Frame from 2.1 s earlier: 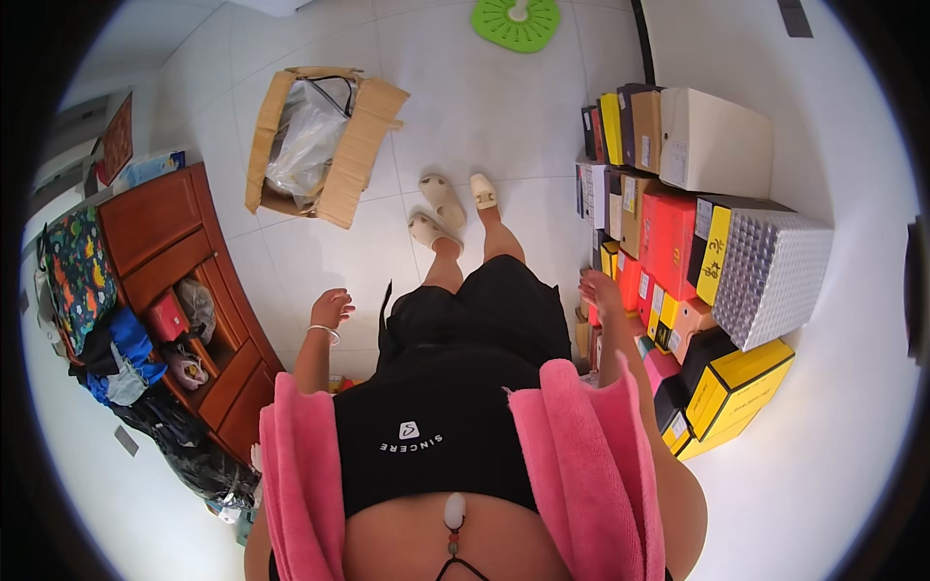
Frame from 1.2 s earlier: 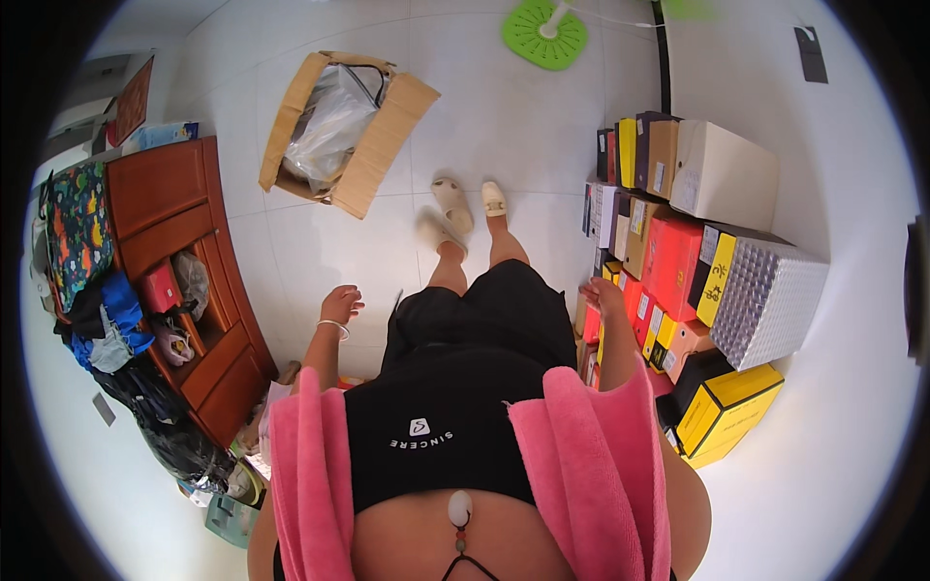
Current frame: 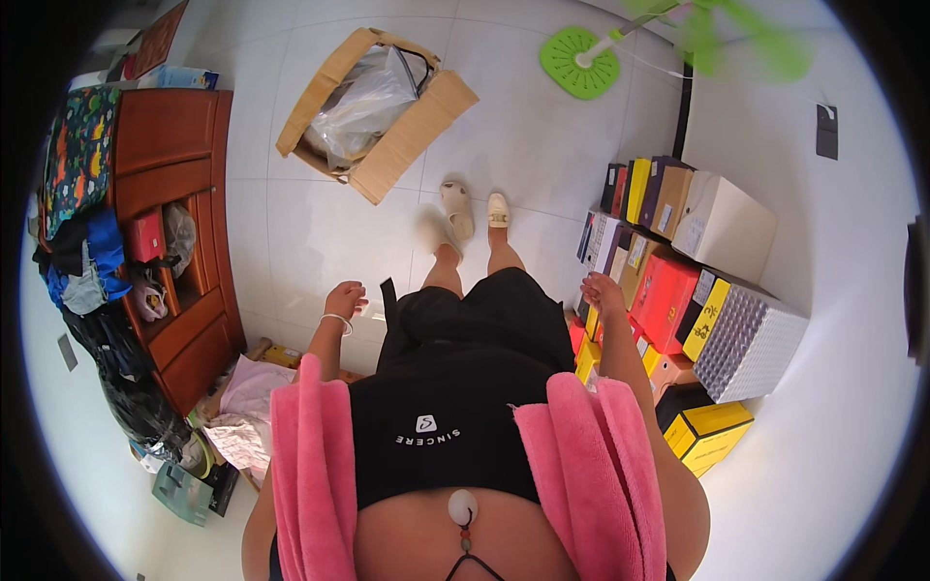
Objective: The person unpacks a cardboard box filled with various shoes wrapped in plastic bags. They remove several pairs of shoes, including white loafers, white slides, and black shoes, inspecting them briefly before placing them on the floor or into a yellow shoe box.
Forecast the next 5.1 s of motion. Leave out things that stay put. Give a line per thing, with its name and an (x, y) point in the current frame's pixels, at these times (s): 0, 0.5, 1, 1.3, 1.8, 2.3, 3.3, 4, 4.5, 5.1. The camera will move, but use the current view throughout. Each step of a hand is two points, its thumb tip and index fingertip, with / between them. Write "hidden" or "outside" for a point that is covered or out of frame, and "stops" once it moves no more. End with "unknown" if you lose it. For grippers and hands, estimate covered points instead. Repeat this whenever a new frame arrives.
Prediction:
left hand: (361, 289)/(362, 286) (358, 298)/(361, 295) (352, 299)/(355, 298) (361, 308)/(365, 306) (360, 302)/(363, 299) (397, 329)/(400, 329) (354, 339)/(353, 332) (357, 315)/(354, 308) (369, 314)/(372, 311) (372, 340)/(378, 344)
right hand: (594, 279)/(591, 274) (592, 267)/(591, 262) (579, 293)/(578, 290) (598, 279)/(596, 278) (576, 274)/(577, 265) (619, 228)/(614, 227) (571, 289)/(567, 288) (629, 300)/(632, 294) (732, 325)/(751, 336) (735, 327)/(758, 337)

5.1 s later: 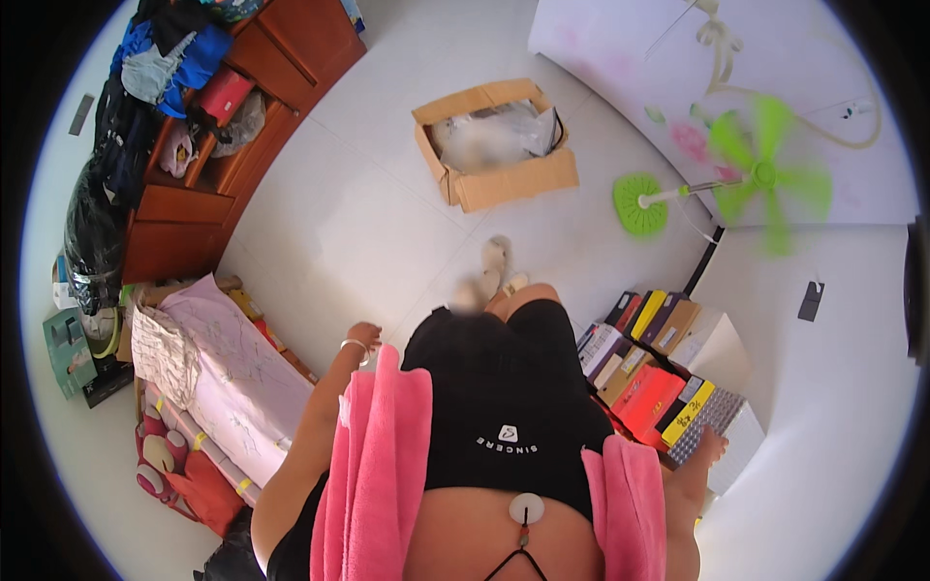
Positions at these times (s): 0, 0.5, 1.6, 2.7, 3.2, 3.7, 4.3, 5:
cream loafer with gold buckle: hidden hidden hidden hidden (524, 137) (534, 153) (591, 209) (588, 201)
translucent shoe bag with black trim: (494, 135) (494, 135) (494, 135) (509, 143) (511, 147) (506, 164) (506, 163) (539, 125)
left hand: (378, 327)/(381, 334) (391, 323)/(391, 324) (431, 256)/(426, 258) (491, 140)/(484, 120) (479, 148)/(484, 118) (471, 141)/(476, 144) (469, 133)/(478, 125) (579, 211)/(577, 199)
right hand: (706, 428)/(721, 442) (705, 431)/(721, 443) (670, 426)/(675, 435) (522, 147)/(521, 151) (533, 146)/(530, 145) (541, 169)/(539, 169) (610, 243)/(616, 236) (580, 238)/(580, 216)

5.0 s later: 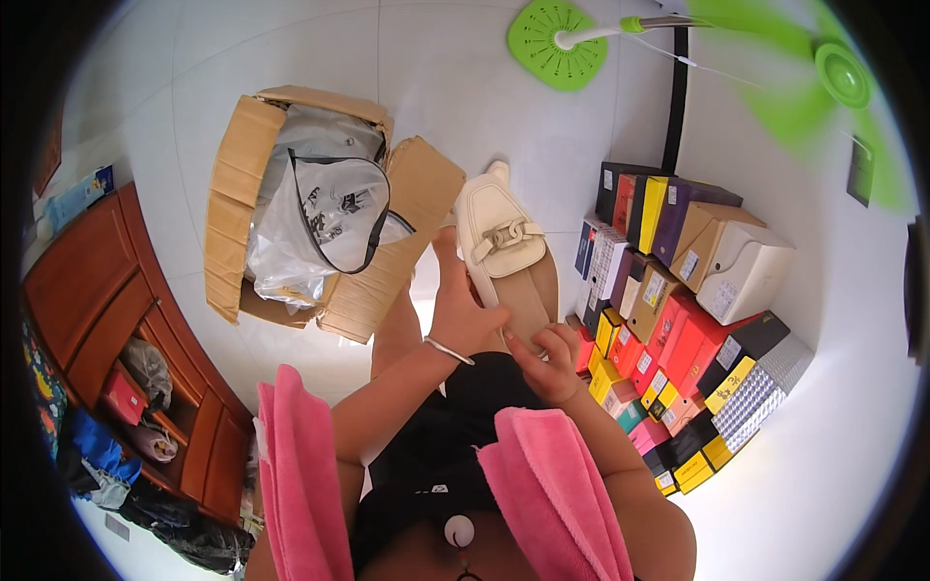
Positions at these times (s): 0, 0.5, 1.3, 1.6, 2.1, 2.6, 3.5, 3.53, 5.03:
left hand: (503, 303)/(486, 259) (471, 292)/(469, 249) (462, 302)/(466, 256) (468, 301)/(470, 256) (471, 295)/(476, 242) (474, 294)/(471, 245) (468, 262)/(445, 235) (466, 262)/(445, 235) (460, 251)/(463, 248)
right hand: (528, 353)/(510, 338) (518, 344)/(508, 314) (501, 272)/(498, 248) (501, 278)/(495, 257) (516, 280)/(509, 249) (515, 279)/(507, 251) (498, 290)/(493, 275) stops

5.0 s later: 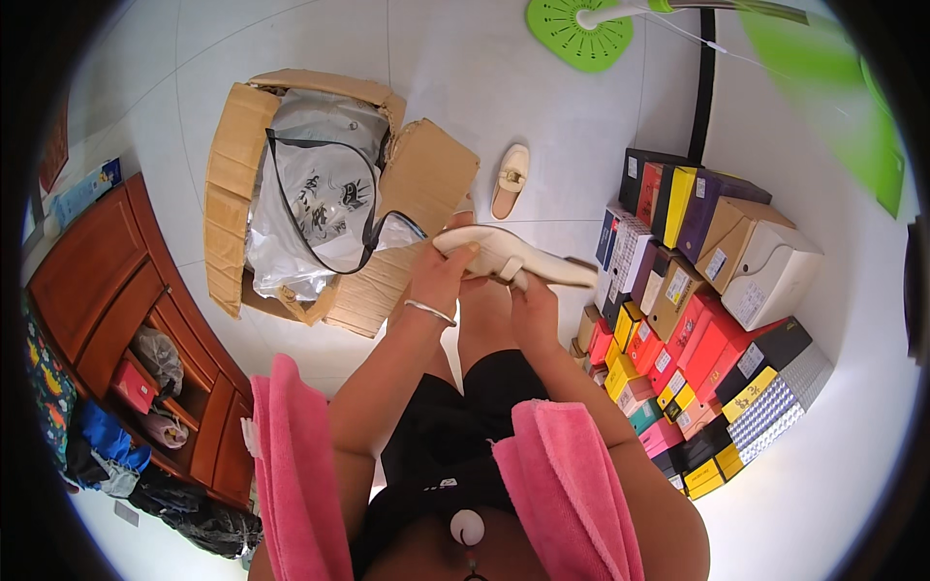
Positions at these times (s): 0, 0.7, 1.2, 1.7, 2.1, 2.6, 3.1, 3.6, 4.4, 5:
cardboard box: (331, 200) (331, 200) (331, 200) (331, 200) (331, 200) (347, 221) (348, 198) (336, 188) (302, 195) (302, 195)
cream loafer with gold buckle: (511, 260) (533, 178) stops
translucent shoe bag with black trim: (320, 208) (320, 208) (298, 222) (337, 293) (341, 309) (192, 221) hidden (569, 169) (527, 236) (502, 268)
left hand: (471, 246)/(474, 241) (447, 310)/(444, 297) (387, 313)/(384, 299) (297, 335)/(303, 335) (226, 308)/(216, 300) (284, 276)/(262, 258) (281, 281)/(249, 262) (255, 288)/(228, 271) (532, 284)/(527, 276) (497, 305)/(498, 292)
right hand: (514, 282)/(507, 264) (531, 219)/(528, 214) (366, 227)/(369, 208) (448, 248)/(439, 244) (440, 286)/(428, 279) (175, 131)/(180, 127) unknown

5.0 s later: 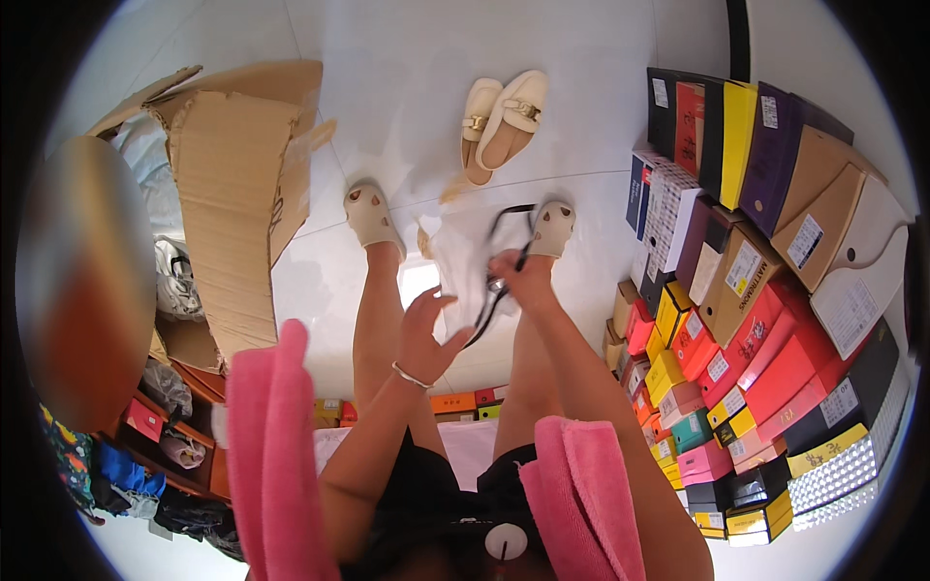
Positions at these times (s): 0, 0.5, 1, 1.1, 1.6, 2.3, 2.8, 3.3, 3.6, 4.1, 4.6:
cream loafer with gold buckle: (478, 126) (478, 126) (478, 126) (478, 126) (478, 126) (522, 110) (474, 239) (497, 252) (487, 177) hidden hidden
cream loafer with gold buckle: (513, 118) (513, 118) (513, 118) (513, 118) (477, 141) (487, 127) (515, 303) (533, 254) (527, 154) hidden hidden
translucent shoe bag with black trim: (472, 261) (455, 226) (417, 204) (394, 199) (392, 179) (383, 174) (448, 193) (507, 207) (488, 115) (315, 135) (315, 135)
left hand: (462, 322)/(461, 303) (385, 259)/(391, 234) (350, 254)/(352, 229) (341, 254)/(342, 227) (334, 250)/(329, 220) (354, 243)/(339, 204) (480, 270)/(498, 239) (546, 333)/(591, 292) (563, 285)/(612, 232) (197, 305)/(185, 284) (123, 283)/(116, 274)
right hand: (499, 267)/(499, 268) (522, 191)/(512, 188) (510, 170)/(494, 168) (508, 157)/(502, 159) (493, 172)/(505, 166) (523, 160)/(533, 151) (537, 288)/(542, 276) (539, 238)/(545, 216) (556, 188)/(559, 172) (499, 214)/(502, 183) (211, 243)/(204, 218)

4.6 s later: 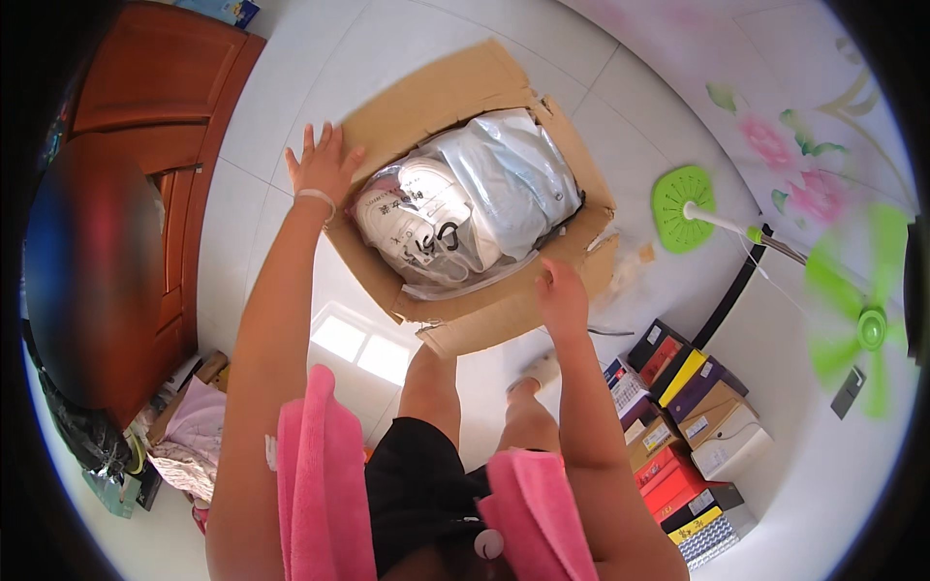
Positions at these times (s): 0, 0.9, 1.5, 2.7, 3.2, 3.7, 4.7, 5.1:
cardboard box: (468, 200) (470, 219) stops
clear bag of white sneakers: (421, 222) (418, 222) (427, 226) (476, 250) (485, 253) (489, 269) (482, 263) (496, 269)
left hand: (363, 158)/(351, 135) (450, 262)/(445, 274) (448, 277)/(444, 276) (487, 311)/(479, 277) (465, 316)/(466, 310) (464, 360)/(465, 353) (527, 353)/(515, 340) (502, 319)/(490, 324)
right hand: (542, 278)/(546, 262) (479, 266)/(496, 266) (533, 244)/(535, 237) (589, 289)/(595, 286) (605, 279)/(607, 269) (578, 311)/(572, 293) (586, 313)/(583, 302) (570, 336)/(567, 329)

